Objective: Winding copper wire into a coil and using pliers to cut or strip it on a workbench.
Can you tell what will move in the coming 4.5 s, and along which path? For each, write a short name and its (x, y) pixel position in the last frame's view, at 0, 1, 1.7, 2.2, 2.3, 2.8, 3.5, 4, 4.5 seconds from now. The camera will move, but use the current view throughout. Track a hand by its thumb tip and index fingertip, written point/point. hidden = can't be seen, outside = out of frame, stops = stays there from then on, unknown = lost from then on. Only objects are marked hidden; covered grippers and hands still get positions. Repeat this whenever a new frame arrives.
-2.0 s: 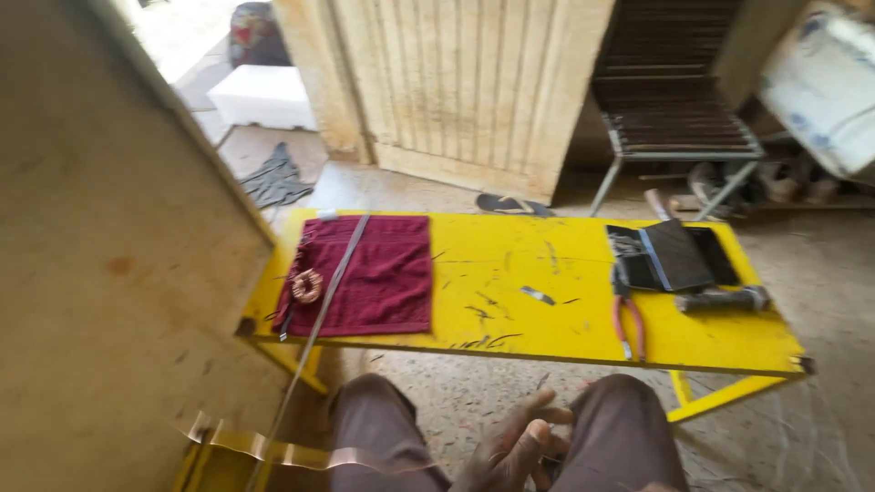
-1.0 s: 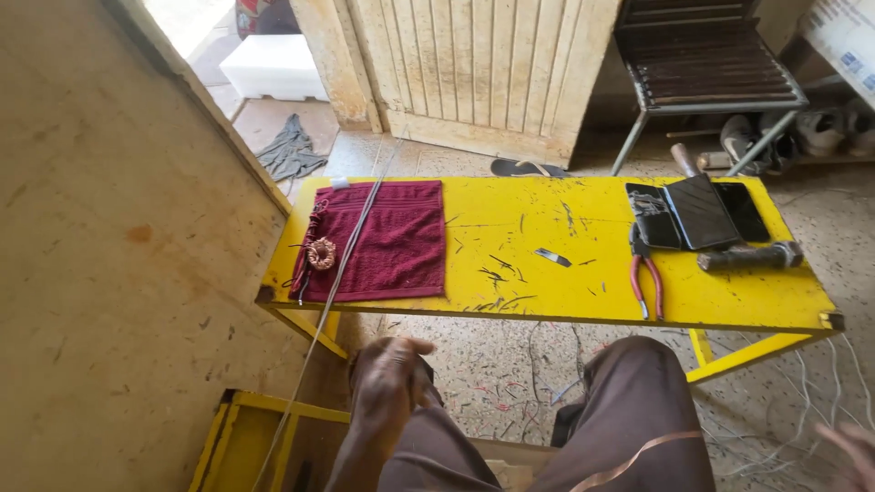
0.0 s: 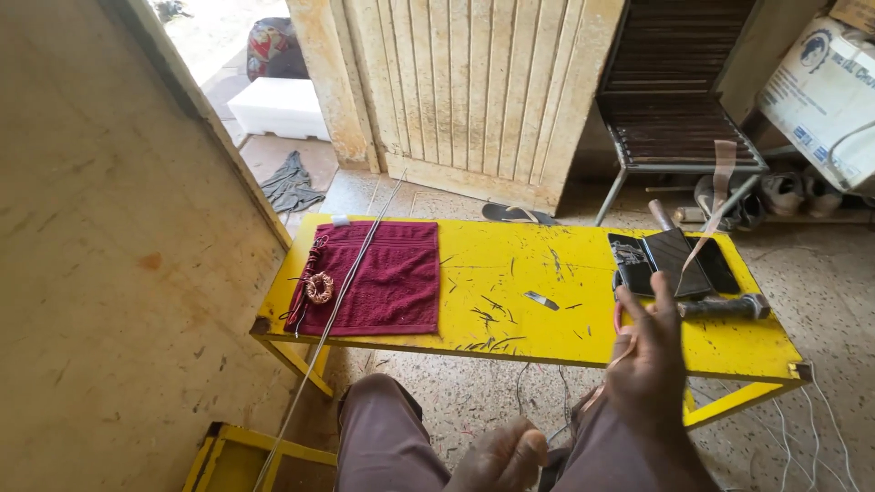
thin copper wire strand: (625, 355) (511, 421) (540, 434) (572, 474) (572, 481) (572, 479) (616, 439) (625, 473) (432, 400)
left hand: (535, 428)/(543, 457) (478, 384)/(498, 382) (528, 414)/(541, 404) (449, 344)/(452, 317) (450, 337)/(450, 324) (421, 326)/(409, 339) (430, 371)/(442, 345) (428, 383)/(420, 407) (405, 377)/(396, 399)
right hand: (624, 332)/(620, 287) (500, 379)/(485, 363) (484, 340)/(465, 342) (467, 346)/(451, 348) (457, 352)/(443, 358) (450, 380)/(433, 371) (478, 383)/(460, 406) (475, 401)/(463, 414) (453, 422)/(446, 413)

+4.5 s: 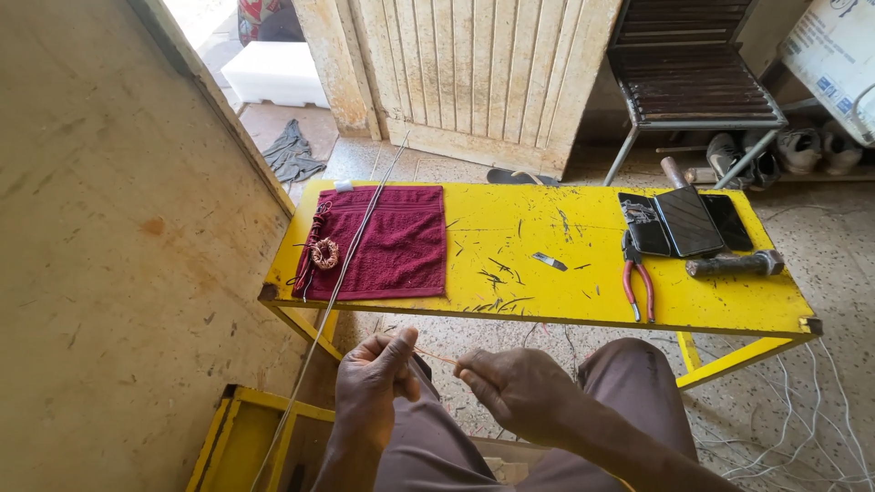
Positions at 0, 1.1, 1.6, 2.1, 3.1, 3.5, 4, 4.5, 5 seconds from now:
thin copper wire strand: (440, 358) (467, 393) (482, 402) (623, 479) (642, 476) (475, 396) (464, 388) (396, 366) (398, 381)
left hand: (413, 336)/(404, 357) (435, 407)/(426, 412) (412, 400)/(439, 424) (453, 424)/(449, 413) (461, 446)/(480, 426) (430, 385)/(432, 422) (410, 349)/(440, 355) (288, 297)/(306, 288) (252, 270)/(267, 261)
right hand: (461, 378)/(454, 370) (492, 397)/(481, 389) (505, 412)/(484, 398) (519, 416)/(492, 421) (535, 434)/(511, 447) (495, 417)/(481, 397) (471, 411)/(469, 388) (528, 425)/(527, 439) (515, 437)/(483, 432)

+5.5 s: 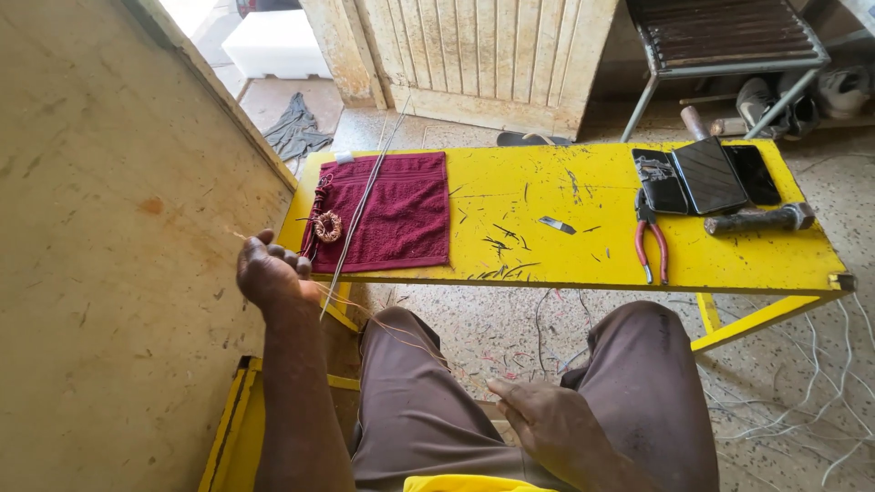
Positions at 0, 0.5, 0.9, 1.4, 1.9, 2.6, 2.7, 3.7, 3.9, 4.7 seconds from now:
thin copper wire strand: (417, 342) (404, 331) (410, 336) (416, 346) (439, 341) (455, 351) (457, 357) (436, 370) (434, 367) (584, 336)
left hand: (256, 245)/(272, 235) (272, 241)/(291, 231) (290, 233)/(313, 223) (288, 240)/(306, 229) (372, 275)/(391, 264) (360, 294)/(385, 271) (378, 293)/(403, 284) (272, 295)/(323, 291) (317, 281)/(353, 292) (560, 424)/(538, 369)
right hand: (499, 414)/(496, 372) (513, 387)/(500, 402) (458, 357)/(429, 370) (462, 377)/(438, 386) (487, 374)/(468, 386) (526, 391)/(511, 412) (529, 395)/(517, 417) (546, 415)/(545, 433) (541, 414)/(541, 435) (614, 273)/(595, 269)

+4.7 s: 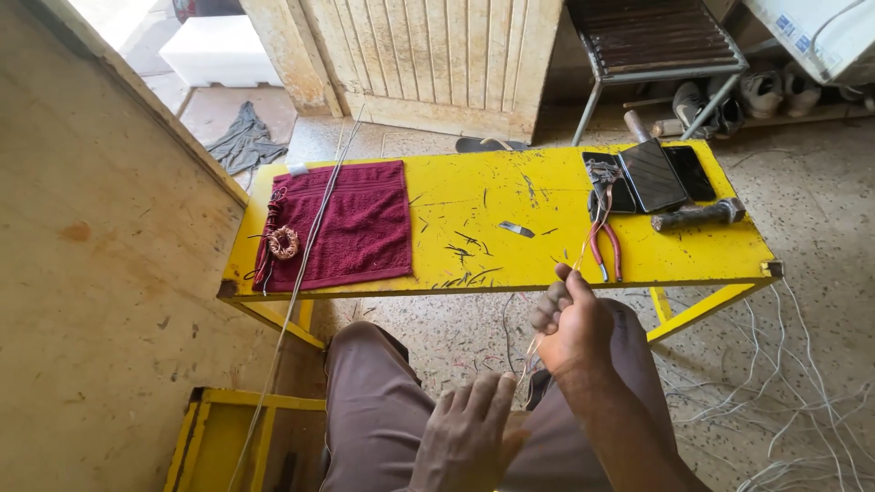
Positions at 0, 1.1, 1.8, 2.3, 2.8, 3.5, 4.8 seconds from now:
thin copper wire strand: (547, 335) (555, 267) (565, 263) (561, 265) (561, 270) (564, 273) (580, 246)
left hand: (530, 425)/(505, 373) (504, 411)/(516, 381) (502, 381)/(506, 396) (501, 396)/(518, 367) (504, 395)/(520, 384) (494, 398)/(506, 394) (520, 399)/(531, 415)
right hand: (571, 270)/(554, 268) (562, 262)/(544, 261) (569, 260)/(551, 252) (563, 263)/(547, 252) (561, 278)/(546, 267) (565, 280)/(551, 271) (577, 255)/(559, 245)

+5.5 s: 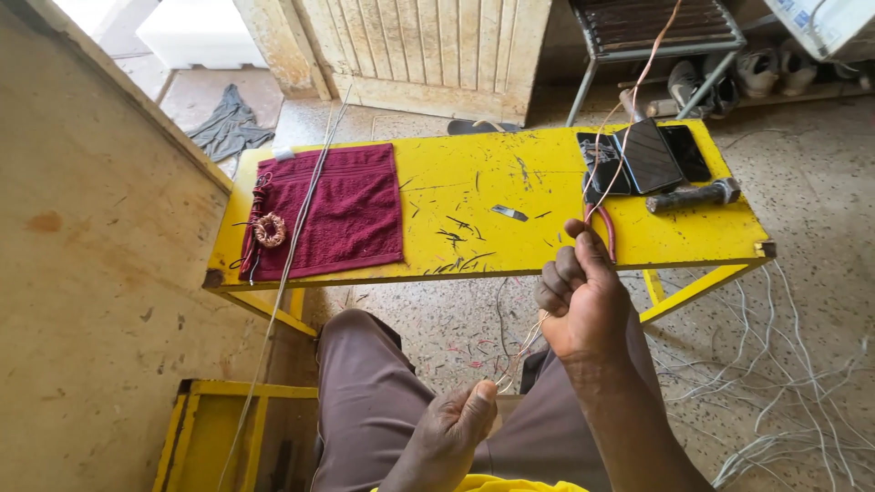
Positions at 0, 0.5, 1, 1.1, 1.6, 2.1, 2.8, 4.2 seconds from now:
thin copper wire strand: (585, 225) (575, 225) (540, 250) (509, 251) (431, 291) (440, 325) (406, 352) (322, 310)
left hand: (489, 385)/(479, 423) (486, 402)/(493, 439) (469, 361)/(467, 353) (449, 310)/(447, 301) (393, 273)/(412, 280) (399, 292)/(412, 299) (325, 293)/(338, 280) (265, 298)/(287, 282)
right hand: (585, 236)/(568, 226) (575, 238)/(559, 229) (542, 257)/(521, 250) (524, 273)/(510, 258) (479, 329)/(467, 299) (481, 353)/(463, 367) (437, 391)/(432, 376) (506, 376)/(506, 335)

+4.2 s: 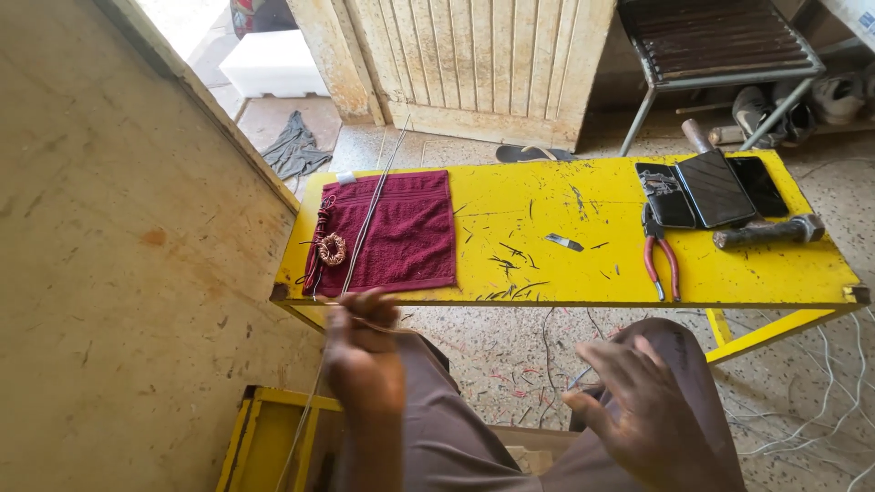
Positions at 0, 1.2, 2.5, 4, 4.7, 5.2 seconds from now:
thin copper wire strand: (383, 328) hidden (548, 401) (534, 409) (708, 479) (565, 405)
ring-shaped copper wire coil: (331, 249) (321, 225) (525, 384) (528, 381) (537, 412) (553, 464)
left hand: (332, 314)/(353, 300) (319, 237)/(315, 238) (510, 372)/(527, 371) (517, 378)/(512, 353) (528, 397)/(526, 388) (545, 447)/(555, 430)
right hand: (561, 408)/(560, 366) (563, 406)/(548, 393) (544, 413)/(534, 402) (542, 424)/(530, 404) (556, 445)/(556, 446) (565, 388)/(556, 386)

